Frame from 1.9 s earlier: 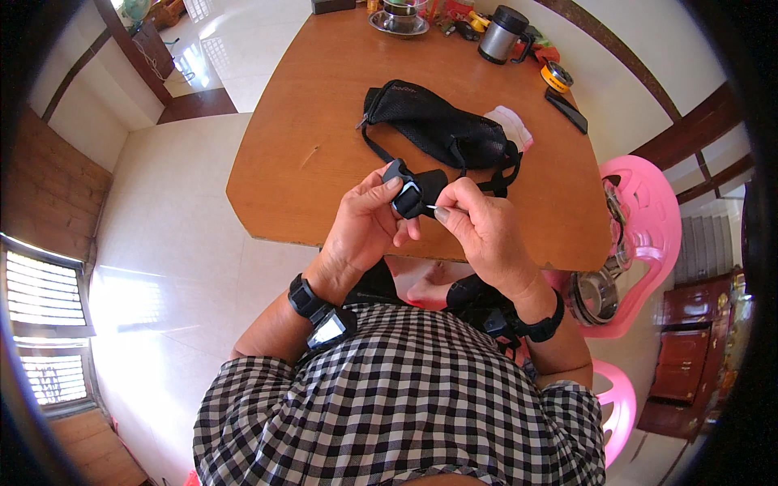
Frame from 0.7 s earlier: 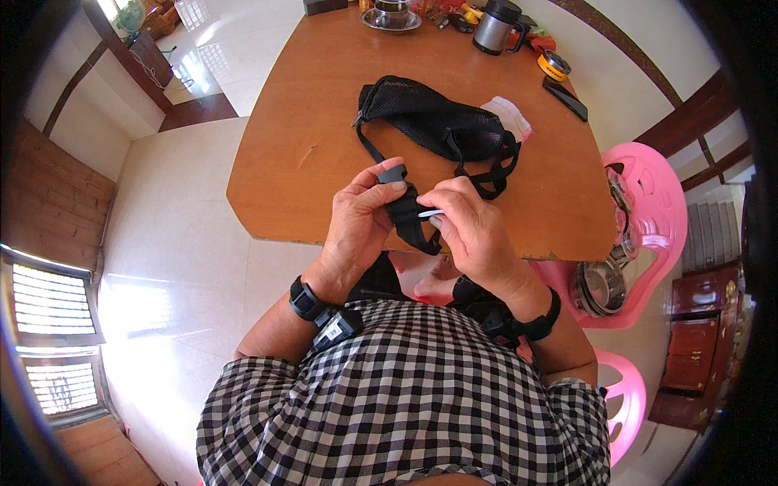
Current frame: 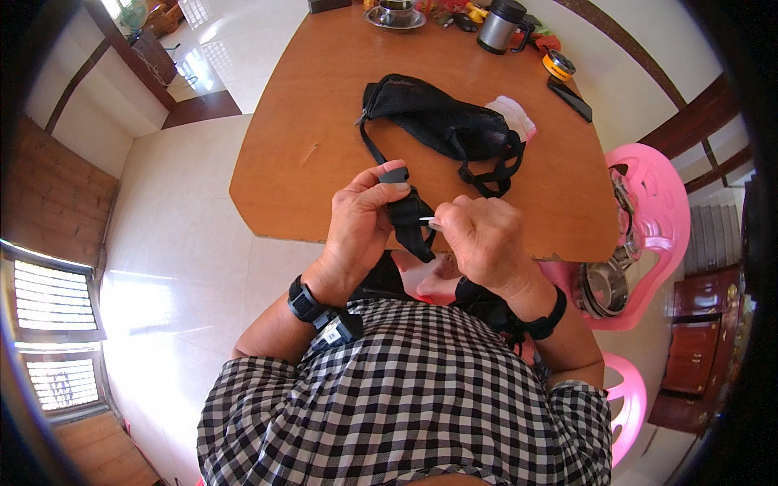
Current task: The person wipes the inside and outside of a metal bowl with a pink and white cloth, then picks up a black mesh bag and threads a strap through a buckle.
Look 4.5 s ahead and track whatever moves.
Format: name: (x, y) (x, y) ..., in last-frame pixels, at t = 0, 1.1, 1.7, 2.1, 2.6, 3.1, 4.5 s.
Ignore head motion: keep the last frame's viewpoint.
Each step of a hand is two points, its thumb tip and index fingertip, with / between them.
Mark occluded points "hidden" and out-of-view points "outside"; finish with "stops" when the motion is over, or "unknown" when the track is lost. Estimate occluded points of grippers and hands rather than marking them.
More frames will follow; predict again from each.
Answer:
black bag strap with buckle: (406, 209) (430, 201) (428, 225) (433, 226) (430, 229) (423, 223) (424, 223)
white plastic floss pick: (429, 220) (451, 219) (455, 219) (460, 215) (468, 210) (475, 204) (452, 221)
left hand: (402, 186)/(402, 165) (408, 187)/(420, 170) (411, 205)/(429, 199) (414, 206)/(430, 203) (426, 223)/(431, 210) (422, 222)/(425, 204) (431, 240)/(442, 204)
right hand: (437, 233)/(447, 217) (456, 220)/(460, 223) (464, 220)/(470, 221) (461, 216)/(464, 219) (456, 221)/(462, 225) (490, 212)/(499, 206) (459, 221)/(468, 223)

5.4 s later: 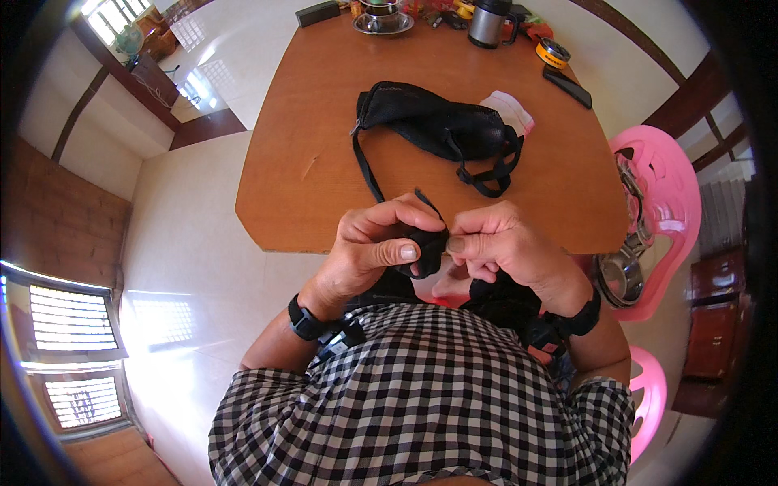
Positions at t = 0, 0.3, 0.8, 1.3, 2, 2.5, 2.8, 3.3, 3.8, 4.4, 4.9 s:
black bag strap with buckle: (428, 243) (428, 244) (414, 221) (420, 212) (427, 219) (440, 223) (439, 217) (450, 230) (449, 231) (455, 231) (437, 226)
white plastic floss pick: (447, 252) (450, 237) (483, 191) (508, 175) (538, 154) stops
left hand: (416, 247)/(437, 223) (414, 236)/(440, 224) (400, 221)/(417, 202) (412, 223)/(414, 190) (431, 240)/(428, 205) (445, 245)/(449, 208) (443, 235)/(441, 191) (449, 250)/(456, 209) (453, 248)/(457, 213) (440, 221)/(447, 203) (451, 250)/(451, 230)
right hand: (455, 236)/(461, 257) (457, 227)/(466, 255) (495, 195)/(496, 205) (505, 165)/(501, 156) (448, 227)/(451, 218) (448, 243)/(450, 238) (463, 230)/(459, 208) (471, 225)/(473, 225) (466, 233)/(472, 231) (476, 229)/(478, 226) (467, 245)/(469, 236)

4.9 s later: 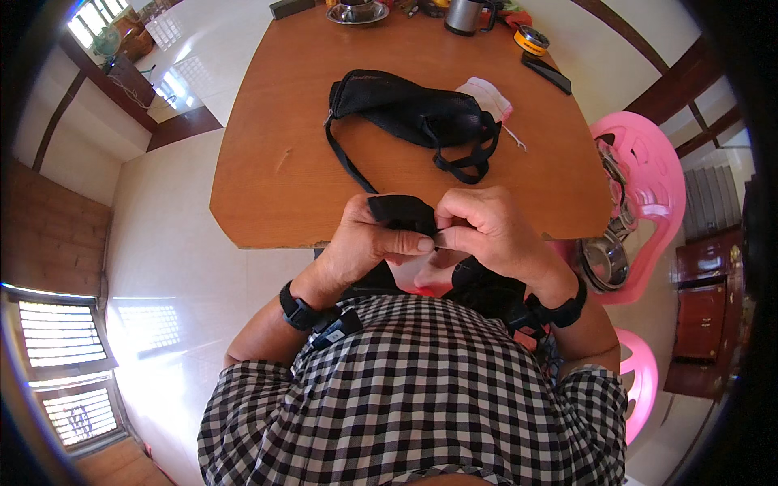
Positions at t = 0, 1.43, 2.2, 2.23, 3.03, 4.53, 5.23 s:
black bag strap with buckle: (412, 216) (416, 208) (409, 202) (406, 202) (417, 214) (420, 195) (413, 197)
left hand: (428, 240)/(428, 219) (409, 200)/(410, 206) (399, 190)/(400, 200) (398, 190)/(399, 200) (415, 205)/(413, 217) (412, 195)/(407, 199) (398, 209)/(400, 197)
right hand: (444, 234)/(446, 225) (435, 226)/(437, 203) (484, 178)/(482, 166) (479, 186)/(477, 172) (441, 217)/(439, 200) (456, 184)/(456, 167) (529, 151)/(529, 149)

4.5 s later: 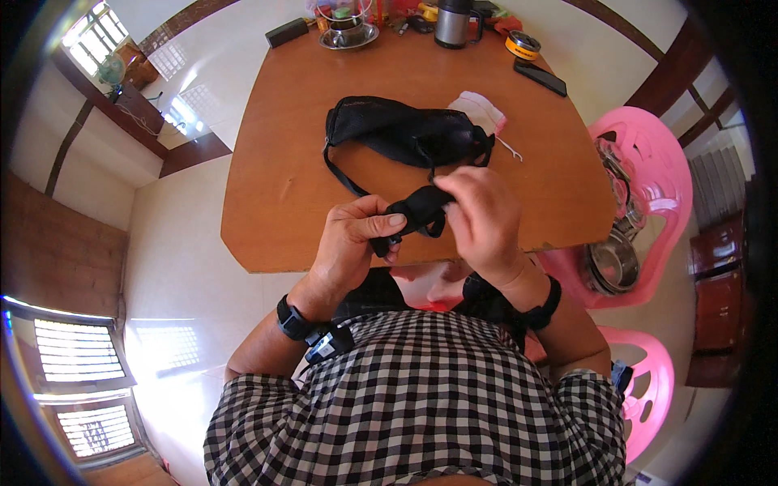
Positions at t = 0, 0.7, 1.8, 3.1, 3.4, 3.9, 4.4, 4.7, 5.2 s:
black bag strap with buckle: (411, 215) (404, 217) (402, 227) (375, 249) (375, 257) (367, 259) (377, 242) (373, 254) (377, 271)
left hand: (403, 215)/(400, 219) (390, 230)/(393, 217) (403, 242)/(407, 214) (346, 256)/(360, 242) (342, 263)/(356, 251) (342, 264)/(351, 253) (373, 261)/(369, 212) (402, 281)/(391, 234) (398, 294)/(393, 254)
right hand: (446, 201)/(442, 186) (516, 162)/(517, 159) (418, 230)/(428, 222) (429, 259)/(427, 246) (416, 237)/(419, 244) (419, 230)/(400, 261) (396, 245)/(402, 260) (398, 248)/(408, 265) (411, 262)/(414, 276)

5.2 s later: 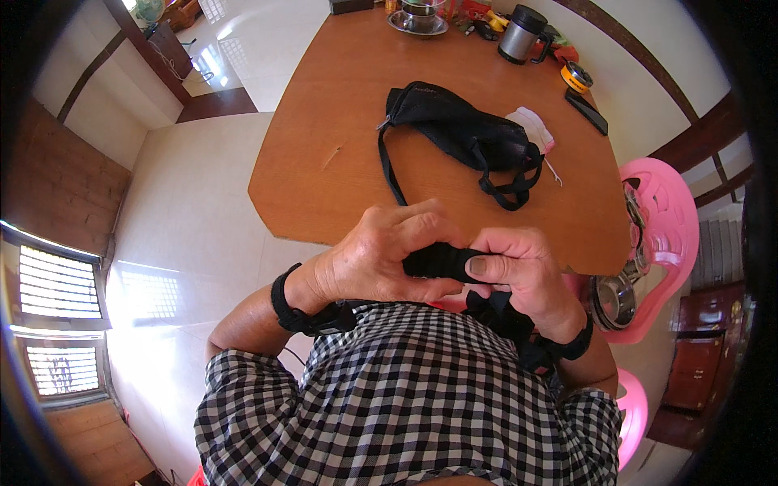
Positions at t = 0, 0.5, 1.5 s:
black bag strap with buckle: (435, 260) (460, 245) (456, 235)
left hand: (451, 287)/(459, 246) (436, 259)/(454, 228) (439, 237)/(453, 220)
right hand: (473, 258)/(470, 273) (487, 243)/(484, 254) (482, 235)/(475, 213)

